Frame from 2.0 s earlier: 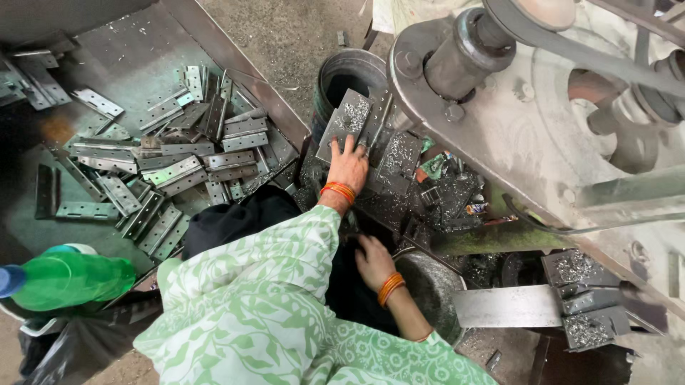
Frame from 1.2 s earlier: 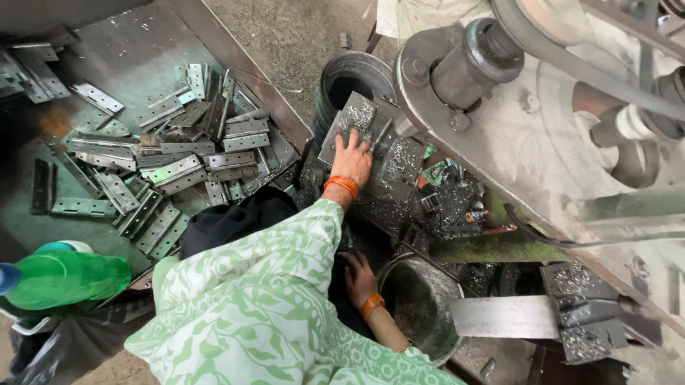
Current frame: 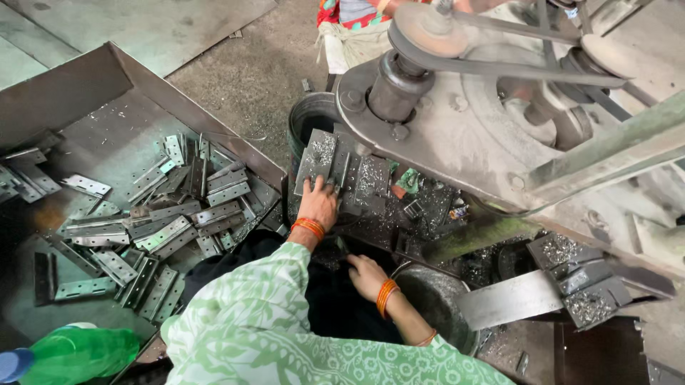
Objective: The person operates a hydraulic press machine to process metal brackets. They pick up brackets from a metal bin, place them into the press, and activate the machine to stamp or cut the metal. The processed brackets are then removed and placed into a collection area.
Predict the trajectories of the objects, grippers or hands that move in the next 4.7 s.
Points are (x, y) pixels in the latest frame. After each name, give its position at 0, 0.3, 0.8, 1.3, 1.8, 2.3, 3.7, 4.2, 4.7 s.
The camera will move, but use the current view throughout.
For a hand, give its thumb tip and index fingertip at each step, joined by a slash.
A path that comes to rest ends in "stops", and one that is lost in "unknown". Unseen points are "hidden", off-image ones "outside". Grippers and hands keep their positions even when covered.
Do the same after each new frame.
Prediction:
steel hinge with holes: (345, 171) (348, 181) (346, 183) (366, 186) (351, 188) (346, 179) (351, 159) (354, 159) (356, 154)
bent metal lever with dark grip: (341, 247) (348, 236) (346, 239) (345, 233) (345, 233) (345, 233) (348, 224) (350, 229) (347, 239)
left hand: (334, 202)/(335, 188) (336, 212)/(334, 202) (339, 204)/(340, 191) (341, 184)/(339, 176) (323, 186)/(321, 166) (341, 209)/(339, 194) (334, 183)/(329, 176) (336, 195)/(335, 177) (337, 189)/(337, 175)
right hand: (351, 271)/(347, 258) (357, 259)/(350, 247) (352, 263)/(350, 248) (377, 205)/(383, 199) (370, 205)/(371, 195) (352, 250)/(358, 224) (347, 263)/(348, 240) (351, 263)/(347, 244) (353, 276)/(348, 255)

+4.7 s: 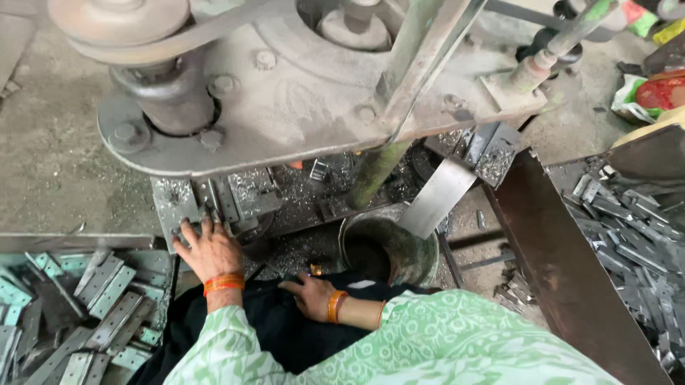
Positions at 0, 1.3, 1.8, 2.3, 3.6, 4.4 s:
bent metal lever with dark grip: (270, 276) (282, 291) (268, 280) (271, 282) (254, 288) (259, 285)
left hand: (227, 240)/(218, 225) (233, 238)/(226, 224) (225, 222)/(220, 211) (224, 226)/(219, 215) (137, 313)/(135, 310) (121, 298)/(100, 292)
right hand: (299, 303)/(282, 287) (303, 317)/(289, 303) (294, 296)/(285, 285) (297, 302)/(287, 288) (281, 304)/(267, 289) (282, 297)/(268, 287)

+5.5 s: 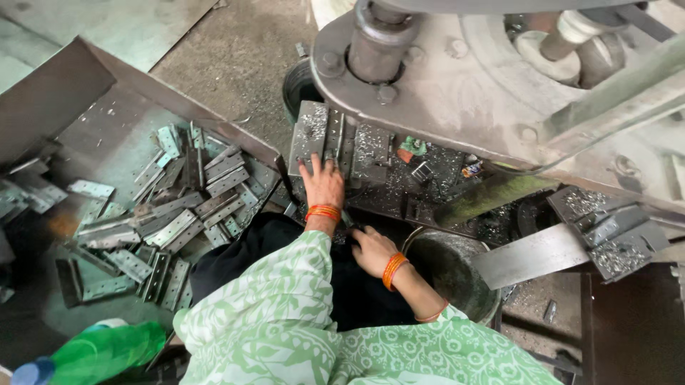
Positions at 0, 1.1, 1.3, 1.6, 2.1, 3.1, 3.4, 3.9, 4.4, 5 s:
steel hinge with holes: (340, 144) hidden hidden hidden hidden (352, 140) (355, 138) (349, 131) stops
bent metal lever with dark grip: (348, 219) hidden hidden hidden hidden (359, 218) (359, 234) (353, 226) (354, 228) (353, 244)
right hand: (354, 247)/(350, 231) (373, 243)/(367, 228) (374, 242)/(369, 228) (378, 242)/(372, 230) (378, 253)/(373, 240) (371, 249)/(363, 237) (367, 265)/(359, 250) (363, 254)/(358, 241) (364, 256)/(359, 241) (361, 271)/(352, 256)

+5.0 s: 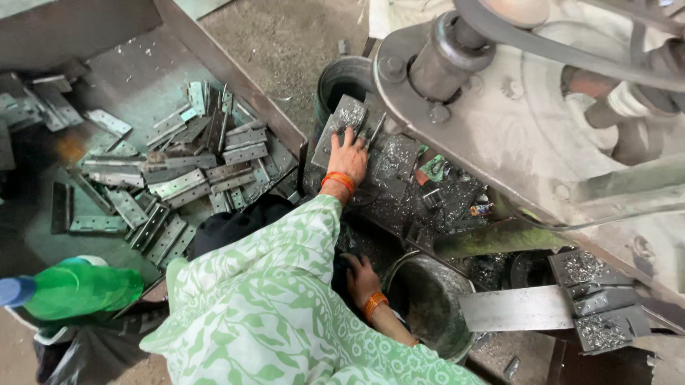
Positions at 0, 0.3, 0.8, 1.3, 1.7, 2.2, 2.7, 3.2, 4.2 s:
steel hinge with holes: (375, 129) (378, 132) (366, 162) (372, 173) (375, 165) (371, 152) (373, 151) (374, 139) (374, 129)
bent metal lever with dark grip: (348, 242) (357, 218) (358, 217) (361, 213) (361, 213) (361, 213) (359, 228) (357, 231) (357, 219)
left hand: (361, 158)/(361, 148) (363, 164)/(361, 157) (347, 187)/(347, 176) (354, 170)/(351, 160) (343, 165)/(347, 148) (358, 175)/(360, 164) (363, 173)/(364, 162) (363, 168)/(363, 157) (360, 166)/(361, 153)
right hand: (350, 270)/(344, 254) (364, 243)/(363, 230) (363, 242)/(360, 228) (382, 202)/(400, 178) (390, 189)/(394, 180) (364, 243)/(372, 218) (359, 262)/(363, 233) (359, 264)/(357, 245) (364, 249)/(363, 234)

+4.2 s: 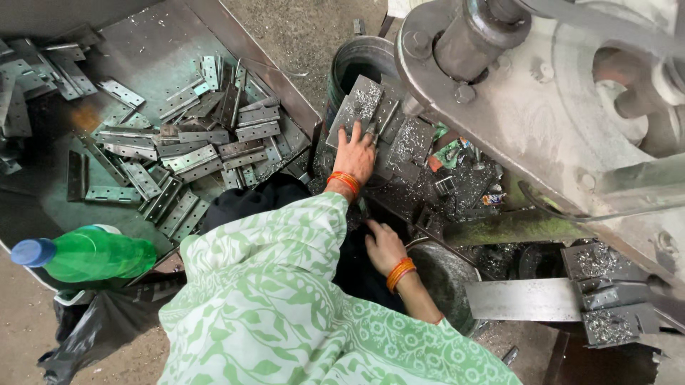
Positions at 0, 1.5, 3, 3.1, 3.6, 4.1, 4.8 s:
steel hinge with holes: (386, 117) (390, 110) (399, 107) stops
bent metal lever with dark grip: (363, 209) (354, 225) (360, 200) stops
left hand: (370, 154)/(371, 141) (373, 144)/(373, 136) (253, 128)/(258, 118) (250, 126)/(254, 115) (247, 122)/(248, 115) (251, 122)/(251, 116) (235, 116)/(223, 95)
right hand: (368, 240)/(368, 224) (357, 255)/(353, 238) (365, 233)/(363, 215) stops

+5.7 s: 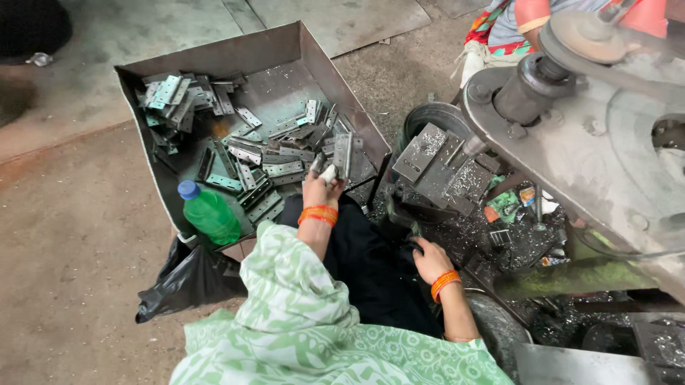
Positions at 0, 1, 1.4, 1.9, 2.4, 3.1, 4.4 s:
steel hinge with holes: (347, 155) (376, 235) (352, 191) (316, 174) (316, 179) (402, 179) (430, 169)
bent metal lever with dark grip: (414, 229) (420, 240) (423, 236) (422, 237) (418, 236) (404, 219) (405, 220)
left hand: (329, 179)/(321, 159) (352, 255)/(349, 230) (333, 223)/(324, 192) (303, 191)/(294, 173) (300, 194)/(291, 174) (379, 181)/(384, 161) (415, 191)/(415, 184)
right hand: (415, 251)/(414, 238) (420, 265)/(423, 246) (423, 262)/(424, 243) (424, 266)/(425, 248) (414, 264)/(437, 233) (396, 248)/(408, 225) (403, 246)/(405, 229)

